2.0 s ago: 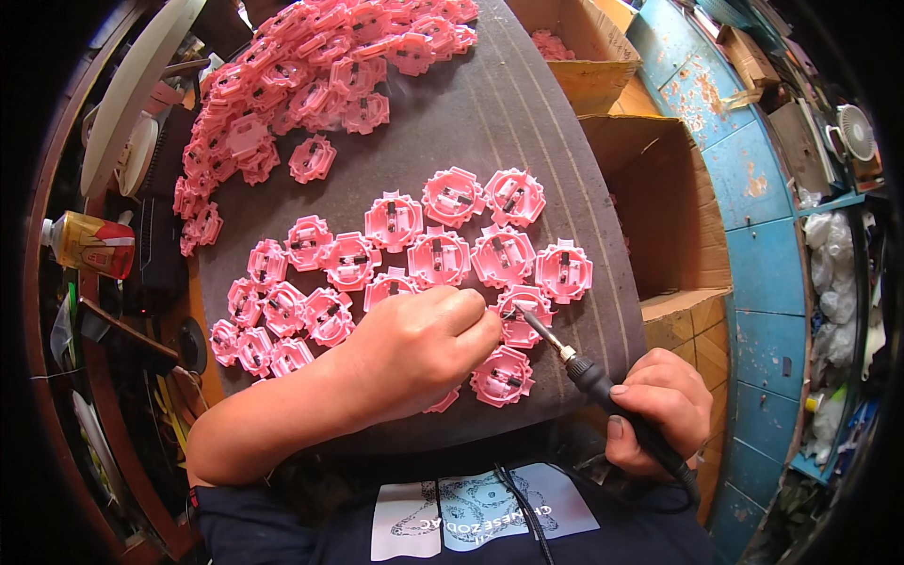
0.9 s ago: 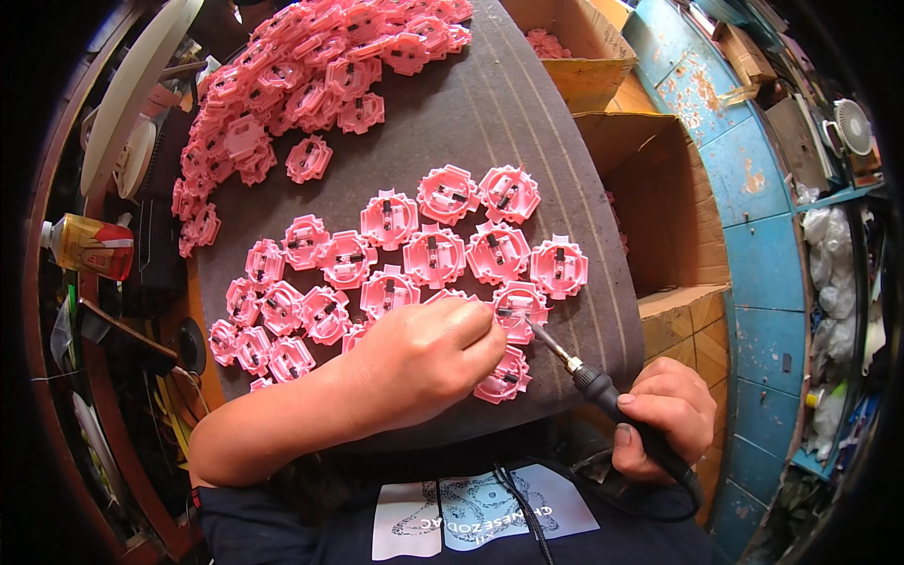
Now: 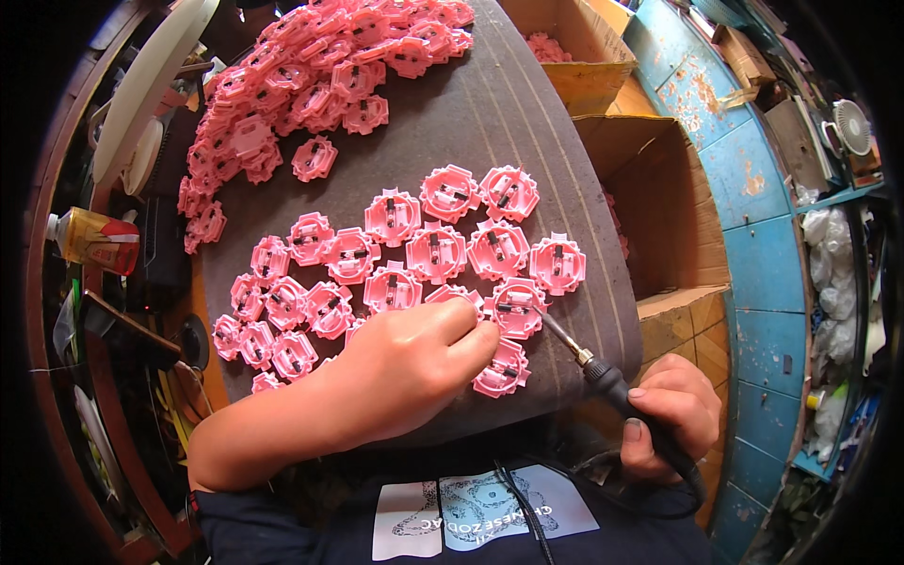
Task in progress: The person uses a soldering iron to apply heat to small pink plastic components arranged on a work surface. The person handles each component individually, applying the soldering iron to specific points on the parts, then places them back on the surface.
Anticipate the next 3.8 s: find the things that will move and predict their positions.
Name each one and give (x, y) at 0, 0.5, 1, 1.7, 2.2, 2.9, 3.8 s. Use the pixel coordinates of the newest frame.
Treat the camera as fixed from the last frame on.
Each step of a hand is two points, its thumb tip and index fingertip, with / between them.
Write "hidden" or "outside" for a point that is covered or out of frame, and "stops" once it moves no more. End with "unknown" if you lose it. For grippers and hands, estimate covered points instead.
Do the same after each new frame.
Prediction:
black soldering iron: (616, 390) (596, 428) (584, 436) (579, 432) (579, 431) (574, 443) (585, 451)
thin silver solder wire: (497, 318) (481, 365) (478, 371) (478, 366) (479, 365) (474, 381) (484, 387)
left hand: (468, 360)/(478, 342) (456, 398)/(468, 387) (447, 403)/(465, 389) (453, 394)/(464, 382) (457, 392)/(467, 378) (443, 406)/(457, 394) (456, 408)/(470, 399)
right hand: (614, 419)/(633, 392) (600, 461)/(613, 433) (586, 458)/(598, 440) (580, 453)/(590, 436) (581, 461)/(591, 435) (579, 466)/(587, 449) (588, 474)/(600, 457)

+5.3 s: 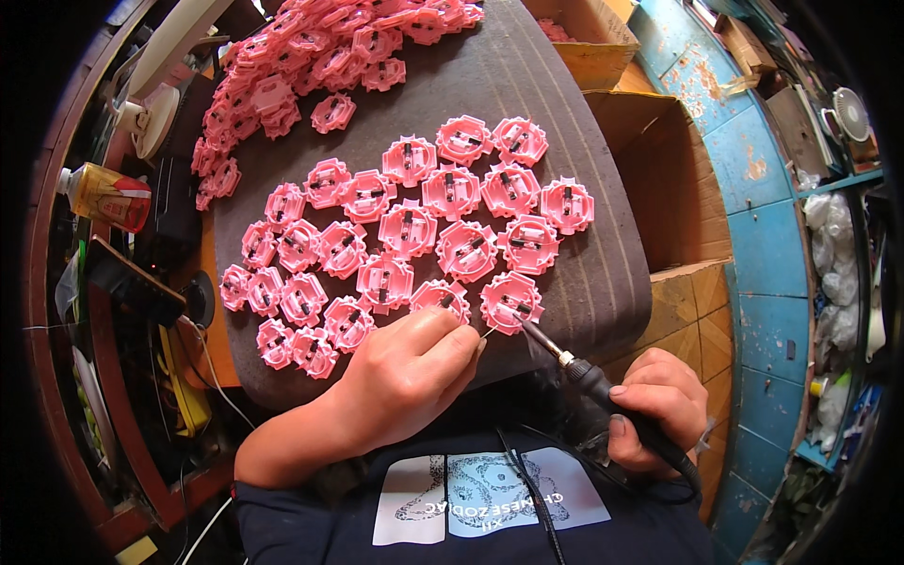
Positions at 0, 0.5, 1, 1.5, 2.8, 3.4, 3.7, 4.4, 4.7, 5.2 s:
black soldering iron: (602, 390) (603, 390) (604, 391) (567, 388) (546, 375) (523, 377) (520, 377) stops
thin silver solder wire: (489, 332) (470, 338) (464, 343) (440, 333) (430, 326) stops
left hand: (464, 351)/(479, 337) (445, 359)/(453, 344) (435, 362)/(443, 352) (415, 361)/(425, 346) (413, 354)/(419, 339) stops
right hand: (603, 414)/(614, 391) (606, 414)/(618, 393) (608, 415)/(617, 394) (562, 420)/(585, 385) (549, 411)/(564, 376) (525, 408)/(534, 376) (522, 407)/(531, 375) (518, 404)/(523, 375) (516, 414)/(533, 377) (516, 414)/(533, 377)

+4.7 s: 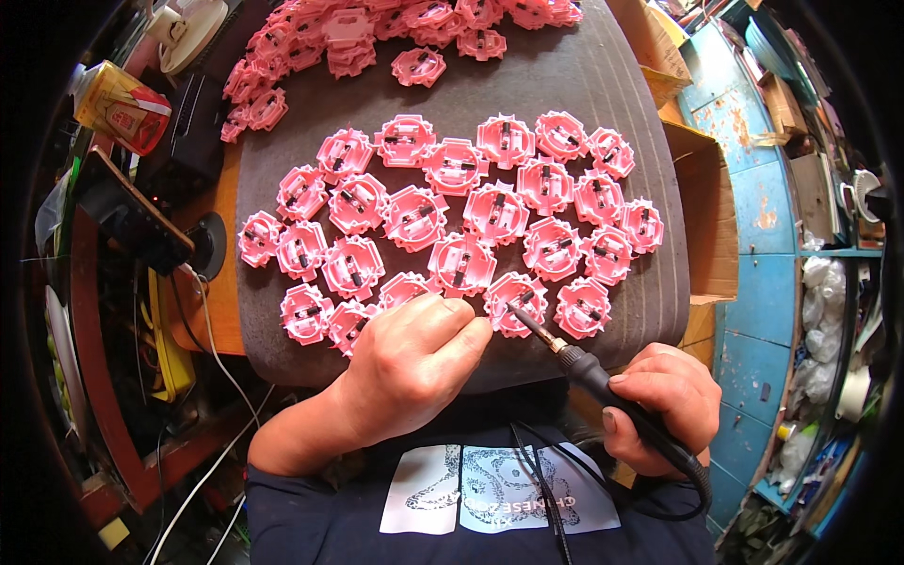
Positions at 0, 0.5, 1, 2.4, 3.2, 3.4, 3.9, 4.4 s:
black soldering iron: (597, 380) (598, 380) (612, 398) (624, 382) (650, 340) stops
thin silver solder wire: (497, 318) (496, 318) (503, 335) (489, 342) (552, 277) (544, 269) stops
left hand: (471, 342)/(482, 329) (470, 343)/(480, 330) (471, 356)/(489, 343) (461, 354)/(466, 346) (524, 307)/(546, 285) stops
right hand: (593, 418)/(615, 384) (592, 419)/(618, 384) (608, 427)/(629, 400) (617, 411)/(642, 384) (647, 364)/(670, 340) stops

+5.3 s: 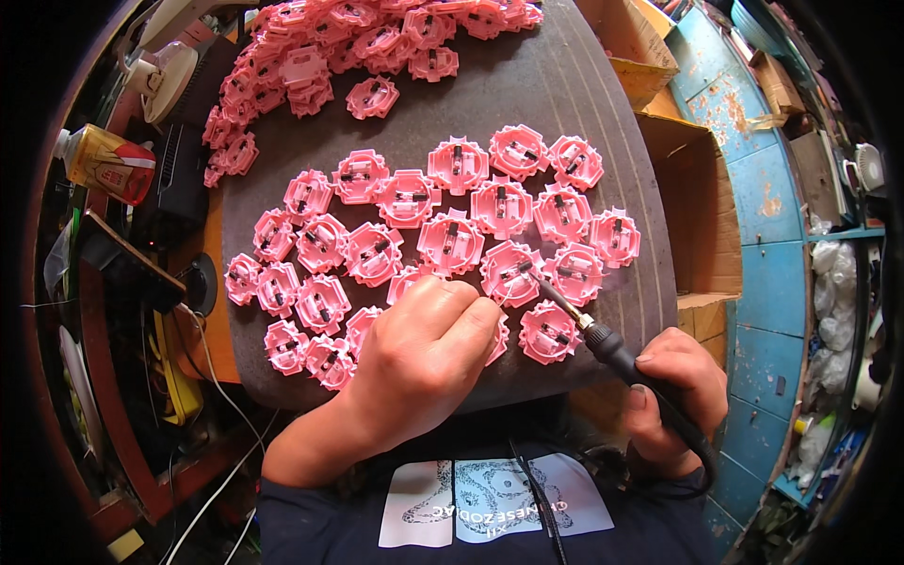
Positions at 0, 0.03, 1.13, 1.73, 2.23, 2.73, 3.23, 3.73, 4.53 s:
black soldering iron: (623, 360) (623, 360) (604, 372) (603, 355) (594, 351) (591, 351) (594, 352) (602, 336) (565, 316)
thin silver solder wire: (503, 298) (503, 298) (502, 300) (498, 290) (500, 286) (498, 281) (457, 305) (392, 267) (447, 258)
left hand: (482, 324)/(495, 309) (481, 324)/(493, 309) (478, 329)/(494, 313) (473, 322)/(485, 303) (474, 320)/(485, 301) (472, 319)/(485, 298) (431, 328)/(438, 311) (366, 286)/(368, 269) (418, 304)/(429, 277)
right hand: (618, 387)/(639, 362) (619, 387)/(640, 362) (600, 395)/(621, 370) (598, 385)/(619, 354) (591, 382)/(610, 349) (588, 380)/(606, 347) (593, 381)/(609, 347) (602, 374)/(616, 338) (563, 347)/(575, 311)

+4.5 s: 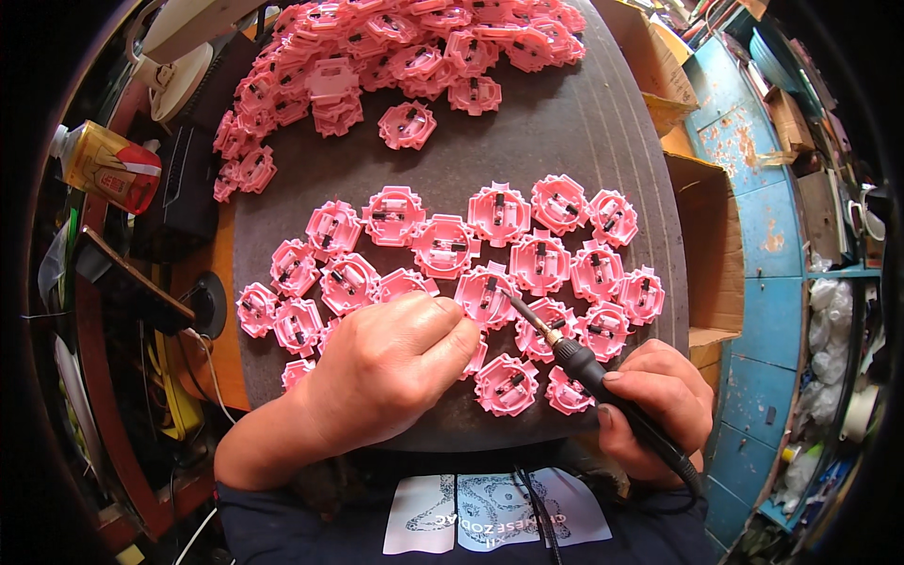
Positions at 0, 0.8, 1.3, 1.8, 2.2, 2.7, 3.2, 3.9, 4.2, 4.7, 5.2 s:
black soldering iron: (596, 379) (594, 380) (595, 392) (588, 393) (594, 392) (575, 388) (574, 388) (590, 385) (599, 384) (578, 338) (563, 336)
thin silver solder wire: (482, 311) (479, 309) (475, 323) (477, 323) (473, 319) (472, 319) (473, 313) (451, 320) (435, 295) (425, 270) (435, 279)
left hand: (449, 353)/(464, 331) (450, 347)/(464, 325) (444, 365)/(457, 347) (448, 360)/(460, 344) (437, 354)/(448, 338) (435, 350)/(448, 335) (438, 347)/(449, 330) (411, 344)/(421, 330) (401, 308)/(413, 299) (395, 295)/(398, 281) (400, 312)/(407, 292)
right hand: (590, 404)/(609, 378) (588, 406)/(604, 379) (593, 417)/(610, 392) (587, 418)/(604, 394) (591, 420)/(609, 392) (571, 416)/(587, 387) (574, 419)/(587, 391) (587, 412)/(604, 385) (594, 411)/(614, 385) (574, 378)/(589, 338) (562, 368)/(574, 331)

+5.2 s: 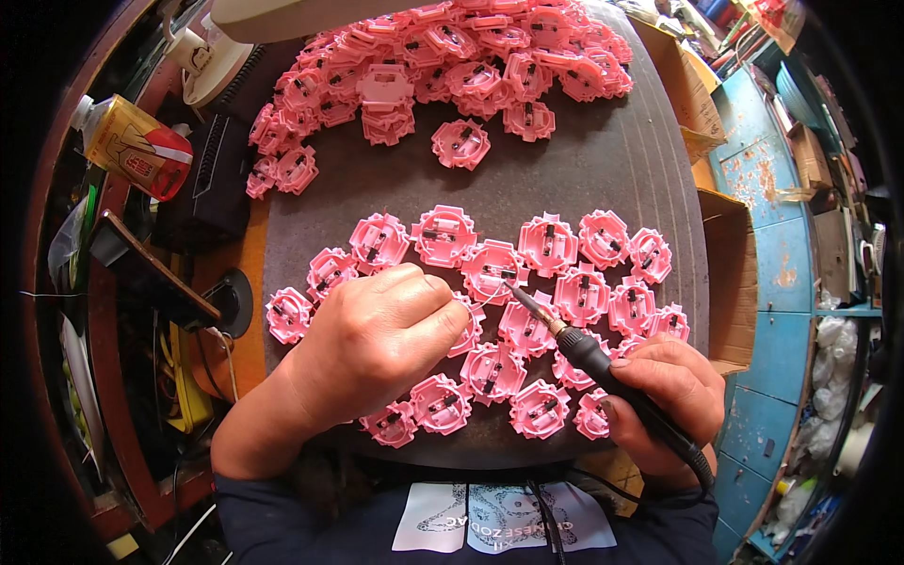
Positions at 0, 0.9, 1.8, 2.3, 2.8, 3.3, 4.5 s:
black soldering iron: (603, 367) (599, 365) (598, 365) (600, 365) (596, 350) (587, 344) (589, 352)
thin silver solder wire: (482, 302) (482, 302) (481, 297) (482, 296) (467, 281) (475, 278) (473, 286)
left hand: (442, 331)/(455, 313) (441, 333)/(454, 314) (440, 327)/(456, 305) (442, 323)/(454, 305) (439, 306)/(444, 290) (438, 306)/(446, 291) (436, 313)/(444, 299)
right hand: (597, 396)/(617, 364) (594, 396)/(615, 361) (590, 396)/(613, 360) (589, 397)/(612, 359) (584, 389)/(613, 348) (576, 382)/(602, 340) (588, 380)/(603, 351)

